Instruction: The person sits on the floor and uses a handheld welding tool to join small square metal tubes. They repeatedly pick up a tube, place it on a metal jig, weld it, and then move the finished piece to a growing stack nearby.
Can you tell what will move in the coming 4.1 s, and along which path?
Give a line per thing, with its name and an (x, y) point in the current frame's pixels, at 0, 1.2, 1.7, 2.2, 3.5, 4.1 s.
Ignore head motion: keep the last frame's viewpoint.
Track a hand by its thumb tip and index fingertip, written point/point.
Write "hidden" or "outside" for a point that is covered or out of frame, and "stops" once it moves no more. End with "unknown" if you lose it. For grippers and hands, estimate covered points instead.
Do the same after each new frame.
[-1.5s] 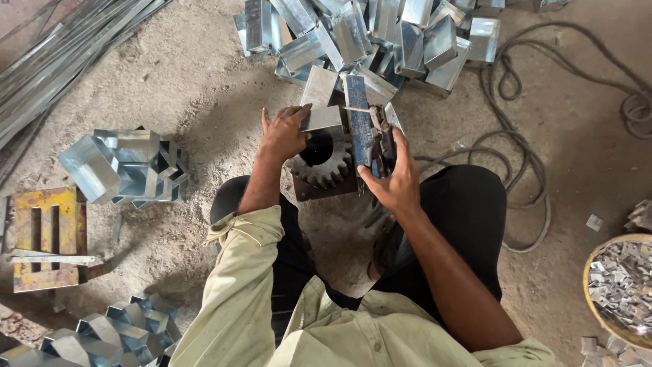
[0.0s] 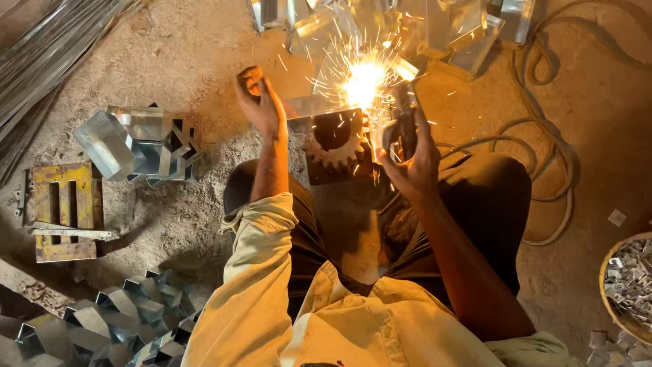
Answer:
open sheet-metal box: (312, 107) (321, 93) (324, 97) (324, 98) (314, 101) (321, 110)
left hand: (262, 79)/(255, 70) (317, 95)/(316, 102) (300, 103)/(306, 102) (300, 103)/(306, 107) (325, 120)/(331, 113) (325, 100)/(331, 91)

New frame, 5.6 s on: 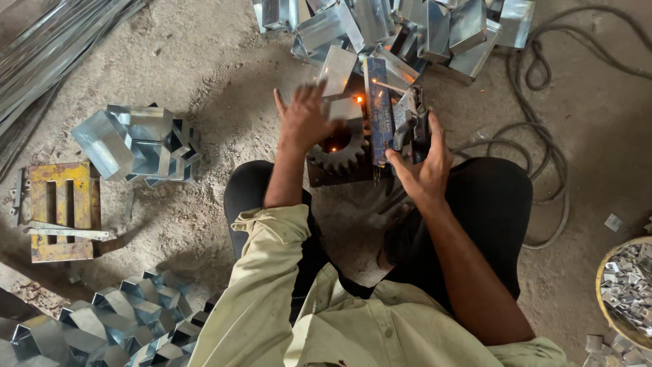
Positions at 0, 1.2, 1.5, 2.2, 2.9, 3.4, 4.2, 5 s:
welding electrode holder: (412, 126) (400, 131) (404, 128) (400, 130) (412, 126) (414, 141) (407, 139) (406, 148)
open sheet-metal box: (331, 109) (326, 94) (326, 95) (325, 94) (301, 106) outside hidden hidden
open sheet-metal box: (103, 146) (103, 146) (103, 146) (103, 146) (103, 146) (103, 146) (93, 154) (281, 112)
left hand: (328, 109)/(320, 84) (322, 97)/(326, 97) (320, 99)/(326, 99) (321, 98)/(326, 100) (296, 96)/(285, 91) (302, 28)/outside (156, 169)/(120, 161) (297, 131)/(276, 103)
right hand: (388, 153)/(432, 111) (380, 157)/(415, 114) (382, 155)/(418, 114) (381, 157)/(415, 114) (389, 154)/(428, 116) (392, 157)/(422, 124) (386, 161)/(421, 124) (382, 170)/(422, 135)

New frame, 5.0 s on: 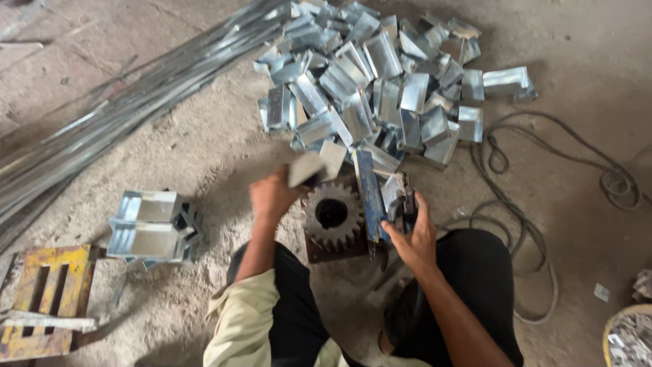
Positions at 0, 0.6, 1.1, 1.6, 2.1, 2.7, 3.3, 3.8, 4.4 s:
welding electrode holder: (404, 204) (399, 197) (402, 194) (404, 192) (402, 195) (411, 190) (411, 190) (396, 193) (396, 194)
open sheet-metal box: (304, 170) (350, 177) (346, 177) (344, 176) (344, 176) (344, 176) (320, 159) (327, 169) (330, 170)
left hand: (308, 193)/(289, 169) (337, 193)/(337, 167) (332, 193)/(333, 163) (309, 171)/(313, 154) (309, 171)/(312, 154) (310, 169)/(306, 147) (324, 163)/(316, 161) (323, 169)/(325, 171) (320, 170)/(324, 174)
right hand: (385, 224)/(417, 192) (385, 215)/(412, 182) (386, 212)/(412, 182) (389, 210)/(416, 179) (390, 213)/(408, 181) (395, 210)/(422, 177) (391, 210)/(420, 178) (383, 217)/(406, 180) (382, 216)/(405, 180)

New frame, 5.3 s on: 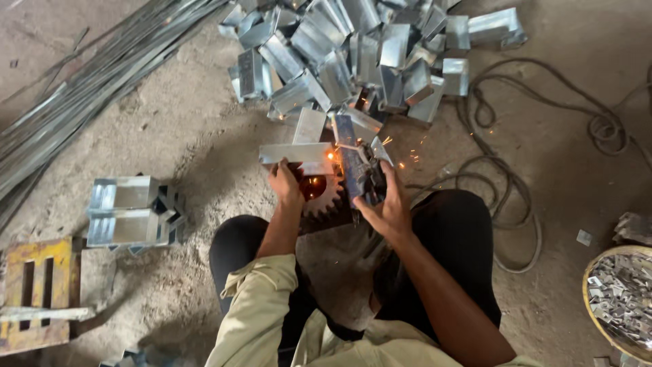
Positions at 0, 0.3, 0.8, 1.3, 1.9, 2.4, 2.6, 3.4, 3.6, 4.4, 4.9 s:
open sheet-metal box: (296, 158) (301, 166) (293, 164) (309, 172) (311, 167) (311, 167) (311, 167) (299, 158) stops
left hand: (282, 158)/(289, 159) (300, 163)/(301, 160) (286, 165)/(290, 157) (298, 153)/(297, 141) (277, 146)/(274, 136) (271, 146)/(266, 135) (270, 145)/(267, 136) (294, 156)/(286, 151) (296, 156)/(294, 152) stops

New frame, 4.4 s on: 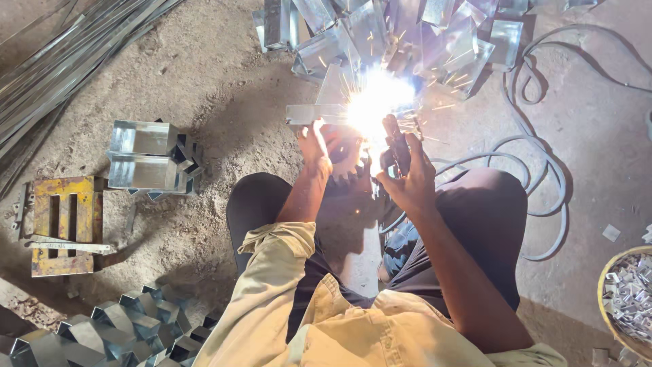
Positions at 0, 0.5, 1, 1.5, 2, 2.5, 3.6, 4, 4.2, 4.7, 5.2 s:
welding electrode holder: (396, 148) (405, 140) (404, 152) (403, 154) (398, 156) (397, 155) (414, 161) (410, 152) (407, 145) (387, 132) (383, 132)
open sheet-metal box: (322, 116) (322, 119) (243, 128) hidden hidden hidden hidden hidden hidden hidden hidden
pair of open sheet-metal boxes: (139, 155) (139, 155) (139, 155) (139, 155) (139, 155) (139, 155) (139, 155) (139, 155) (139, 155) (129, 171) (132, 194)
left hand: (319, 119)/(316, 120) (318, 122)/(317, 118) (229, 121)/(233, 123) (290, 71)/(292, 48) (280, 128)/(279, 116) (323, 164)/(321, 155) (278, 130)/(271, 114) (212, 177)/(184, 163) (192, 187)/(157, 174) (179, 173)/(169, 167) (164, 195)/(166, 195)
right hand: (380, 172)/(406, 133) (386, 162)/(424, 127) (383, 170)/(419, 133) (384, 176)/(415, 141) (379, 178)/(410, 140) (378, 177)/(411, 138) (393, 179)/(423, 139) (393, 175)/(419, 138) (390, 165)/(415, 129) (377, 152)/(394, 116) (375, 159)/(394, 123)

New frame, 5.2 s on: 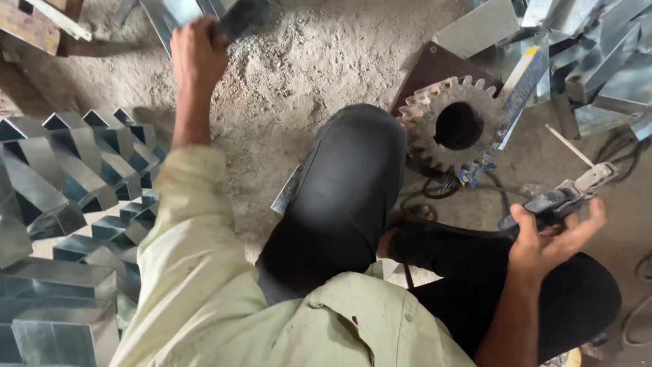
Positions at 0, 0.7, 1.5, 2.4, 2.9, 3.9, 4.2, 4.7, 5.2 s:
welding electrode holder: (558, 201) (551, 192) (527, 183) (528, 176) (533, 183) (534, 183) (535, 182) (540, 195) (544, 181)
pair of open sheet-metal boxes: (194, 15) (249, 138) (276, 150) hidden hidden hidden hidden hidden hidden
pair of open sheet-metal boxes: hidden (213, 25) (207, 22) (246, 127) (239, 99) stops
pair of open sheet-metal boxes: hidden hidden hidden (225, 32) (204, 13) (217, 117) (222, 124) (226, 54) (226, 54)
pair of open sheet-metal boxes: hidden hidden hidden hidden hidden hidden (227, 18) (213, 18) (217, 15)
left hand: (220, 35)/(220, 35) (269, 168)/(270, 163) (222, 23)/(203, 19) (260, 154)/(253, 136) (234, 10)/(207, 1) (259, 141)/(250, 135) (270, 146)/(246, 133) (236, 40)/(206, 21) (221, 39)/(215, 29)
right hand: (515, 214)/(585, 205) (524, 204)/(583, 188) (498, 196)/(546, 176) (500, 190)/(554, 170) (498, 194)/(549, 177) (515, 198)/(528, 201) (510, 198)/(549, 186) (507, 205)/(558, 186) (510, 194)/(536, 188)

